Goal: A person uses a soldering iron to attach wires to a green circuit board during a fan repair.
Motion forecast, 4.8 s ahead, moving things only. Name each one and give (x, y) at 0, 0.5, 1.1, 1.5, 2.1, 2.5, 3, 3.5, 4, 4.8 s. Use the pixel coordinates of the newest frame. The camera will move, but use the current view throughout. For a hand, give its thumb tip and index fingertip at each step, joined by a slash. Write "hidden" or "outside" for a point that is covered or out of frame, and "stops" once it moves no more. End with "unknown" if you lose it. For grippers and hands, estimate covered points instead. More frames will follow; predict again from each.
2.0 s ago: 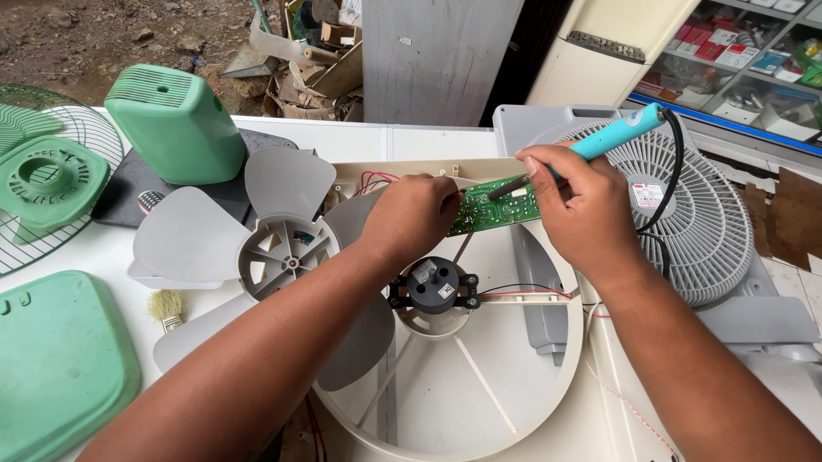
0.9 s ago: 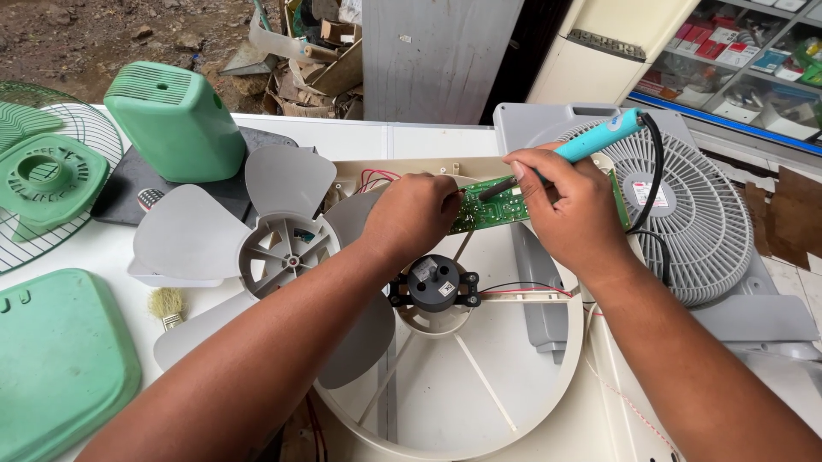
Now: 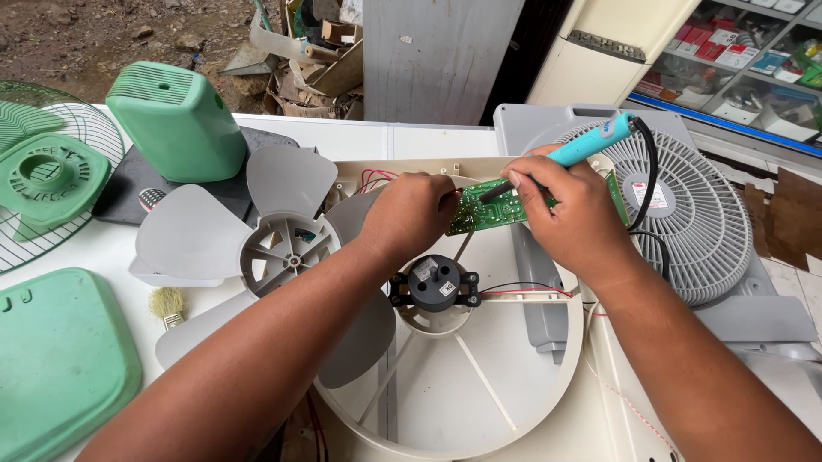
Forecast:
turquoise soldering iron: (569, 153) (600, 142) (596, 144) (594, 144) (590, 146) (590, 145) (589, 146) (594, 145) (594, 146) (578, 152)
right hand: (518, 172)/(510, 166) (548, 151)/(534, 148) (542, 155)/(528, 149) (539, 157)/(528, 149) (537, 158)/(528, 151) (537, 158)/(528, 151) (537, 157)/(528, 149) (540, 156)/(528, 149) (542, 156)/(533, 150) (527, 162)/(517, 156)

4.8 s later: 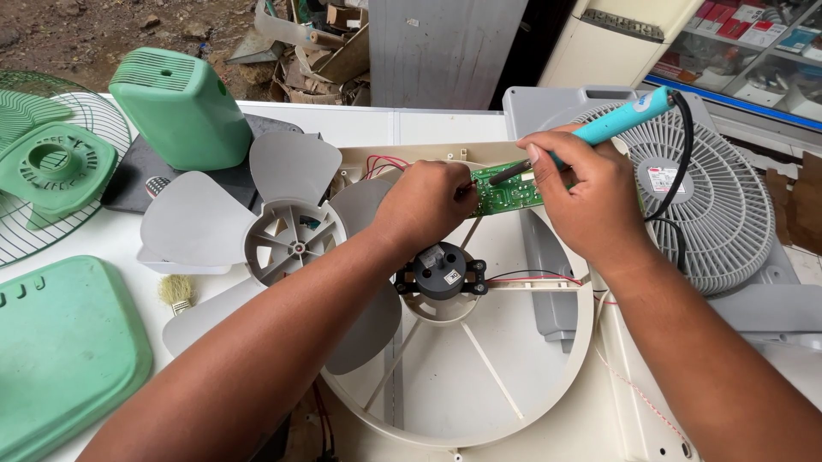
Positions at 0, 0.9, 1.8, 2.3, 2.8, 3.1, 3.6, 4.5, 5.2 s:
turquoise soldering iron: (591, 133) (565, 138) (616, 124) (610, 127) (606, 127) (604, 129) (600, 130) (571, 140) (560, 147)
green circuit board: (532, 187) (515, 191) (543, 185) (541, 185) (540, 185) (540, 186) (538, 186) (519, 189) (509, 190)
right hand: (537, 145)/(526, 139) (514, 156)/(504, 150) (558, 132)/(543, 126) (551, 135)/(538, 129) (547, 136)/(538, 129) (545, 137)/(536, 130) (544, 140)/(532, 133) (519, 157)/(507, 150) (511, 168)/(500, 159)

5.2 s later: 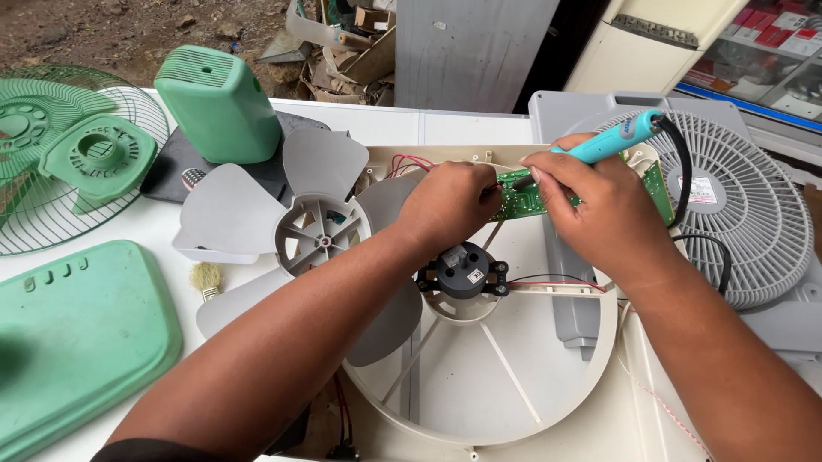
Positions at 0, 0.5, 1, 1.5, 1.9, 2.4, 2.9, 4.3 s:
turquoise soldering iron: (591, 150) (585, 154) (595, 151) (604, 147) (612, 148) (582, 158) (617, 149) (630, 134)
green circuit board: (534, 193) (538, 194) (545, 194) (552, 190) (559, 186) (535, 193) (549, 190) (561, 186)
red wire: (410, 158) (408, 159) (408, 158) (408, 158) (407, 157) (410, 156) (410, 157) (465, 199)
left hand: (492, 195)/(481, 198) (491, 192)/(477, 200) (491, 191)/(470, 201) (491, 188)/(472, 202) (492, 178)/(482, 191) (507, 187)/(505, 189) (503, 191)/(489, 209) (488, 160)/(493, 163)
right hand: (539, 171)/(529, 161) (543, 176)/(527, 164) (547, 174)/(531, 161) (556, 168)/(536, 151) (577, 162)/(538, 146) (528, 184)/(531, 180) (548, 169)/(546, 169) (559, 160)/(562, 156)

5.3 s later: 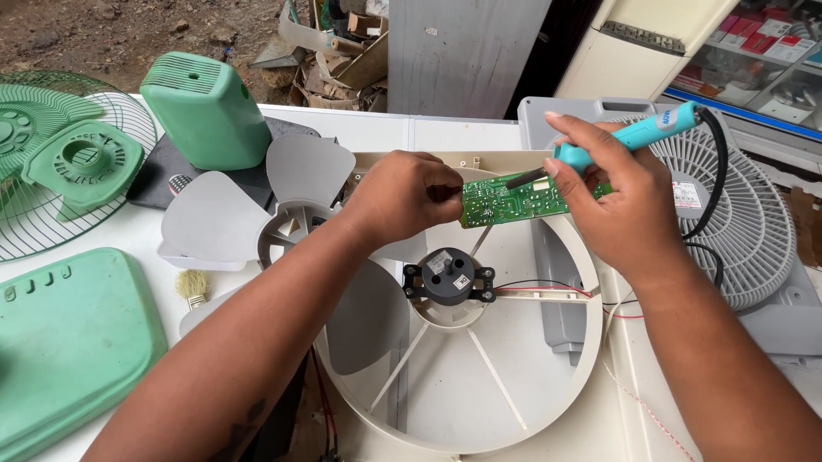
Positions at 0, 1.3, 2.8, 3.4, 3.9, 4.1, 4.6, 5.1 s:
turquoise soldering iron: (610, 145) (582, 158) (593, 152) (593, 153) (584, 155) (581, 156) (573, 165) (578, 161)
green circuit board: (545, 195) (533, 199) (537, 196) (536, 199) (533, 200) stops
right hand: (556, 161)/(555, 122) (529, 178)/(522, 163) (539, 171)/(531, 161) (538, 172)/(531, 162) (530, 176)/(522, 165) (528, 177)/(520, 167) (523, 190)/(509, 175) (529, 184)/(517, 171)

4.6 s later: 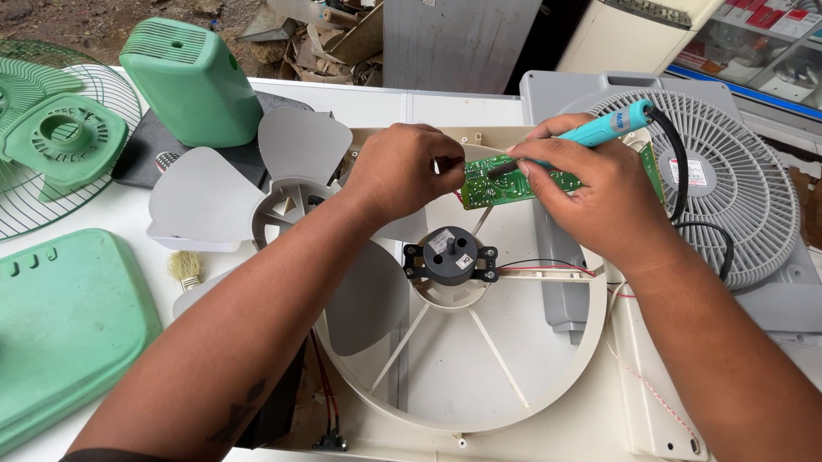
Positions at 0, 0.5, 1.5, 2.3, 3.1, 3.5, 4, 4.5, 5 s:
turquoise soldering iron: (581, 137) (586, 133) (579, 130) (576, 129) (631, 112) (668, 102) (670, 102) (664, 105) (658, 104)
green circuit board: (525, 180) (530, 178) (534, 178) (532, 179) (554, 170) stops
red wire: (457, 195) (456, 193) (457, 193) (456, 193) (454, 190) (425, 169) (388, 141) stops
left hand: (449, 168)/(447, 179) (447, 166)/(441, 175) (445, 167)/(437, 176) (444, 168)/(437, 175) (449, 152)/(452, 162) (466, 170)/(467, 176) (492, 180)/(488, 188) (484, 176)/(479, 184) (481, 171)/(478, 177)
right hand: (527, 165)/(513, 149) (534, 158)/(521, 144) (522, 152)/(517, 130) (522, 153)/(513, 134) (572, 119)/(571, 101) (613, 128)/(598, 92) (620, 128)/(601, 97) (609, 133)/(593, 104) (601, 120)/(590, 102)

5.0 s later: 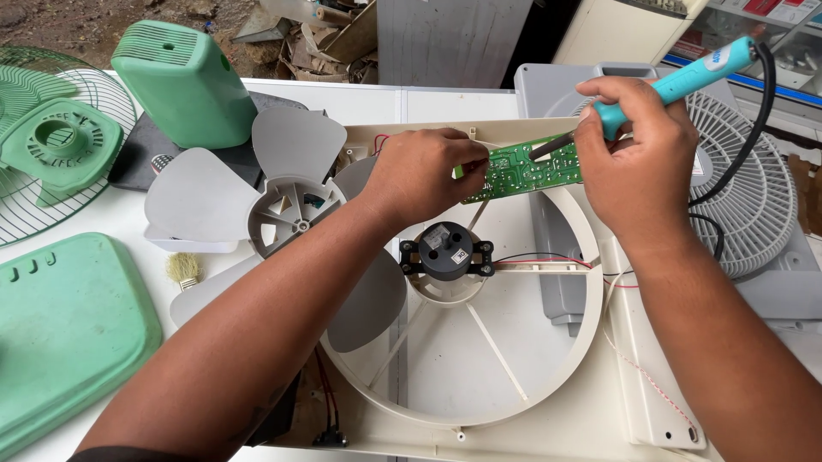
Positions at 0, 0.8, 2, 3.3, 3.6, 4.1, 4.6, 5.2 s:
turquoise soldering iron: (651, 94) (649, 93) (631, 97) stops
right hand: (594, 111)/(583, 94) (589, 112)/(579, 93) (573, 118)/(561, 101) (573, 121)/(558, 101) (572, 121)/(559, 103) (568, 124)/(553, 101) (570, 124)/(551, 102) (573, 123)/(558, 98)

